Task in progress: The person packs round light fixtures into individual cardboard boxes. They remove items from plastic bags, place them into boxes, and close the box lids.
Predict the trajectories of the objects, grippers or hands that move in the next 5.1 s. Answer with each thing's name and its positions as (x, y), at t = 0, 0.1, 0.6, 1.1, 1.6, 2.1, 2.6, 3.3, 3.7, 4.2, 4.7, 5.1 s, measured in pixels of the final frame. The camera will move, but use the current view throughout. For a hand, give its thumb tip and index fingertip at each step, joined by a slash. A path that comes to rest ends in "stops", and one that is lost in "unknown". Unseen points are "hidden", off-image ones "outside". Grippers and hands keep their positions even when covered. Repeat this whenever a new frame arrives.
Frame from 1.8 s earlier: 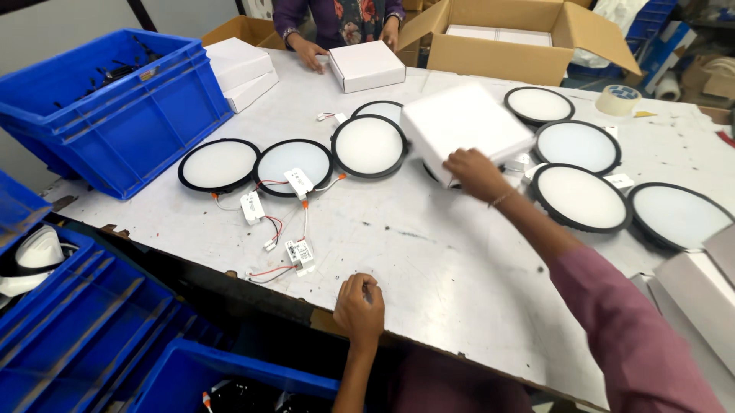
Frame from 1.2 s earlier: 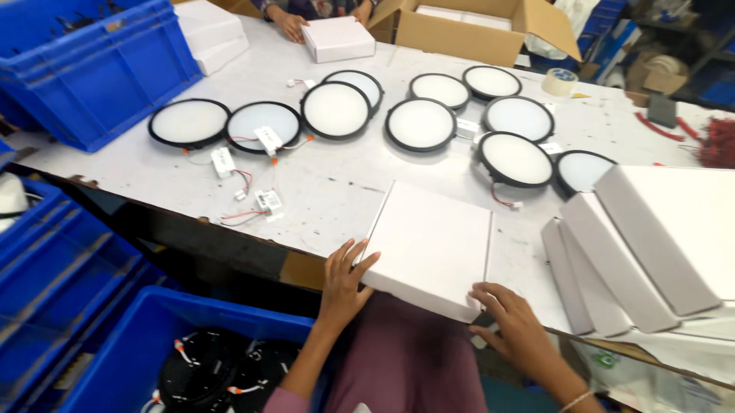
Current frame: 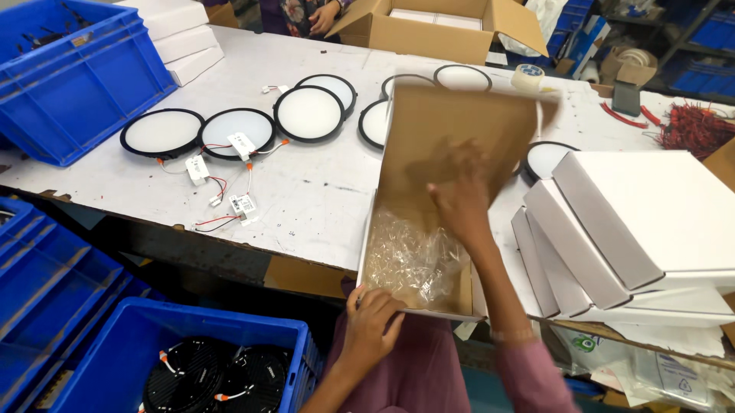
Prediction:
white cardboard box with hinged lid: (427, 224) (428, 218) (430, 211) (441, 202) stops
clear plastic bag: (413, 259) (413, 259) (461, 252) (459, 291) (450, 312) (427, 338) (403, 312) (408, 302) (410, 334) (404, 337) (411, 300) (469, 288)
left hand: (403, 317)/(402, 307) (402, 314)/(401, 303) (407, 295)/(406, 280) (460, 341)/(456, 312) (371, 300)/(382, 317) (400, 323)/(393, 328) (365, 295)/(350, 314) (377, 308)/(361, 324) (343, 289)/(358, 271) (340, 291)/(340, 287) (428, 353)/(425, 339) (403, 340)/(410, 325)
right hand: (428, 188)/(456, 149) (418, 211)/(424, 180) (477, 263)/(492, 264) (468, 308)/(480, 323) (481, 314)/(476, 320) (461, 328)/(457, 345) (446, 340)/(440, 312) (458, 336)/(464, 326) (496, 364)/(486, 356) (512, 340)/(516, 340) (422, 349)/(420, 315) (444, 311)/(488, 272)

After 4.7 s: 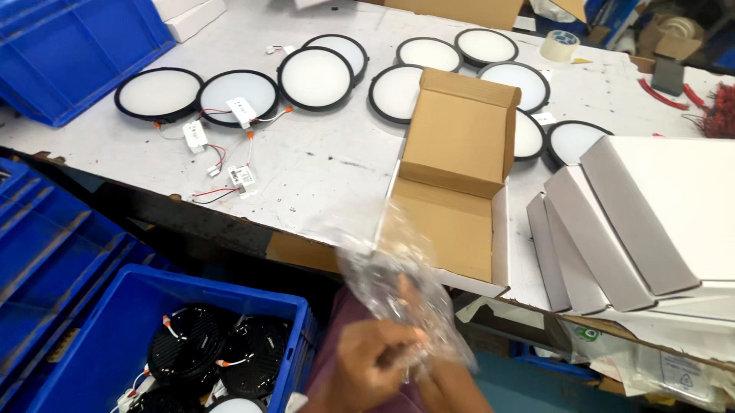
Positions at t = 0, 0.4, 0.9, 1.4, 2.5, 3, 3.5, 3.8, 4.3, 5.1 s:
white cardboard box with hinged lid: (452, 190) (452, 190) (452, 190) (439, 192) (311, 127) stops
clear plastic bag: (402, 293) (467, 286) (394, 261) (290, 167) (383, 177) (388, 177) (393, 180) (394, 180) (395, 180) (384, 184)
round black-rimmed light fixture with wired driver: (525, 135) (525, 135) (525, 135) (525, 135) (491, 119) (494, 108) (506, 99) (531, 100) (538, 109) (513, 251)
left hand: (416, 350)/(414, 337) (392, 333)/(399, 319) (318, 280)/(317, 265) (247, 187)/(252, 181) (332, 218)/(336, 212) (336, 216)/(339, 210) (337, 218)/(341, 212) (338, 217)/(343, 213) (359, 225)/(352, 220) (343, 228)/(337, 228)
right hand: (413, 340)/(413, 304) (438, 305)/(490, 265) (339, 363)/(341, 315) (494, 259)/(521, 243) (512, 149)/(508, 150) (514, 147)/(514, 142) (526, 145)/(518, 130) (539, 146)/(528, 136) (543, 145)/(532, 139) (526, 273)/(506, 254)

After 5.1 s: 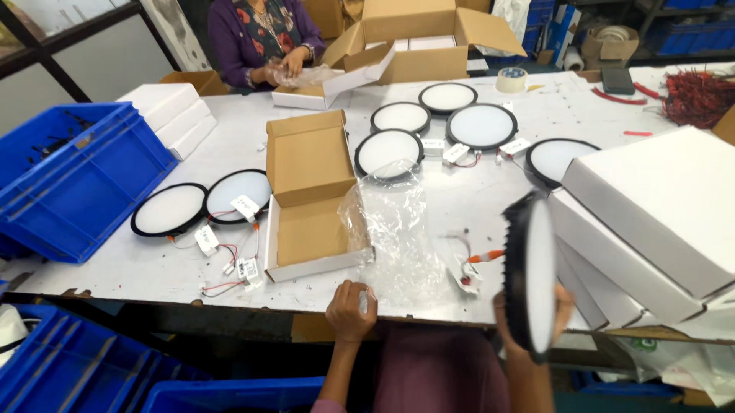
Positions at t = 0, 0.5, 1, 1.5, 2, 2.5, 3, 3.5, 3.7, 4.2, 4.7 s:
clear plastic bag: (396, 239) (394, 243) (392, 246) (394, 249) (393, 238) (419, 238) (477, 260) (489, 257) (512, 275) (517, 283) (449, 302)
round black-rimmed light fixture with wired driver: (533, 275) (657, 311) (606, 329) (596, 320) (562, 301) (522, 319) (524, 308) (498, 291) (501, 274) (510, 283) (447, 304)
left hand: (369, 289)/(364, 291) (370, 291)/(363, 299) (370, 291)/(362, 298) (369, 293)/(363, 298) (402, 281)/(415, 262) (457, 251)/(459, 228) (514, 321)/(514, 281) (543, 345)/(553, 308) (561, 380)/(563, 336) (457, 342)/(449, 296) (432, 364)/(428, 318)
right hand: (556, 290)/(530, 276) (666, 319)/(620, 292) (650, 332)/(602, 275) (630, 314)/(595, 285) (633, 311)/(597, 269) (595, 301)/(576, 283) (587, 303)/(562, 282) (557, 298)/(535, 280) (550, 298)/(533, 284) (549, 313)/(542, 298) (466, 335)/(467, 299)

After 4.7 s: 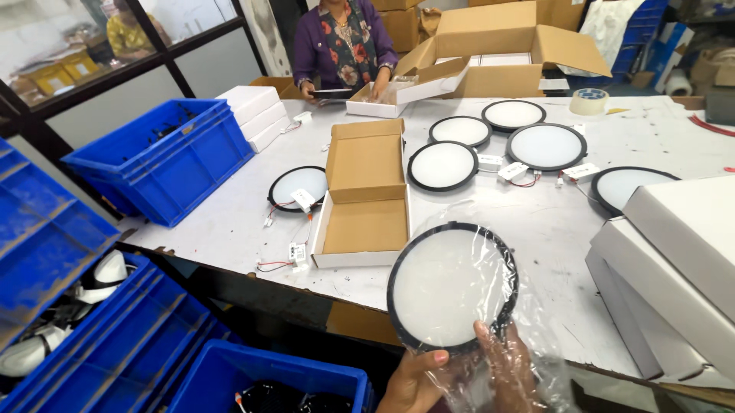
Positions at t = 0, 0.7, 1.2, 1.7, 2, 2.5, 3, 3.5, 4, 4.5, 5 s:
white cardboard box with hinged lid: (365, 200) (365, 200) (365, 200) (365, 200) (365, 200) (456, 255) (466, 256) (447, 245) stops
clear plastic bag: (471, 304) (435, 313) (429, 298) (473, 310) (552, 300) (509, 237) (492, 291) (499, 299) (492, 294) (475, 293) (473, 288)
round black-rimmed light fixture with wired driver: (452, 287) (423, 289) (430, 293) (482, 302) (559, 294) (505, 226) (490, 291) (489, 292) (486, 290) (473, 292) (469, 286)
left hand: (443, 354)/(450, 316) (429, 355)/(427, 321) (450, 366)/(438, 325) (470, 399)/(481, 354) (363, 278)/(352, 239) (448, 335)/(451, 329) (474, 340)/(472, 334) (522, 325)/(529, 285) (524, 338)/(532, 308) (513, 331)/(498, 283) (502, 326)/(532, 300)
right hand: (485, 339)/(492, 306) (587, 344)/(597, 303) (453, 341)/(459, 325) (517, 345)/(500, 331) (604, 354)/(595, 327) (514, 264)/(542, 224) (484, 339)/(474, 294) (534, 280)/(552, 296) (527, 318)/(535, 311) (525, 306)/(533, 299) (547, 312)/(544, 314)

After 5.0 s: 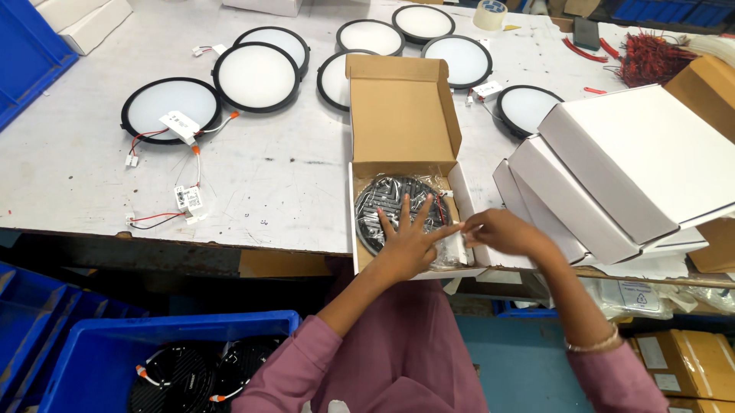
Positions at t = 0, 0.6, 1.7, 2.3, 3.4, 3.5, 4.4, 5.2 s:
white cardboard box with hinged lid: (408, 176) (410, 168) (399, 251) (422, 251) (423, 155) (423, 154) (390, 160) (407, 163)
left hand: (432, 249)/(460, 222) (434, 254)/(453, 232) (340, 304)/(357, 240) (345, 259)/(355, 221) (367, 118)/(357, 95) (367, 116)/(357, 95) (340, 117)/(331, 110) (339, 128)/(322, 154)
right hand: (470, 231)/(465, 232) (472, 100)/(466, 96) (467, 281)/(463, 239) (461, 264)/(485, 217) (489, 105)/(509, 122) (494, 121)/(501, 140) (482, 122)/(500, 144) (484, 118)/(500, 145)

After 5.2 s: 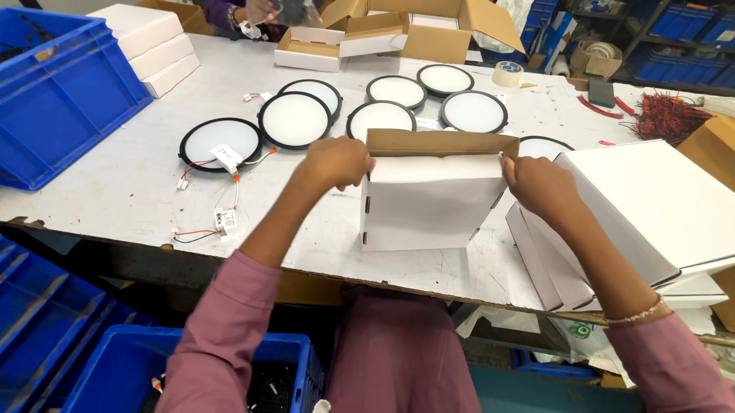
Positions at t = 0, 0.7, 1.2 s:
white cardboard box with hinged lid: (432, 192) (437, 199) (410, 276)
left hand: (369, 162)/(352, 185) (396, 179)/(400, 163) (315, 305)/(335, 279)
right hand: (505, 160)/(521, 186) (513, 180)/(503, 162) (477, 294)/(469, 287)

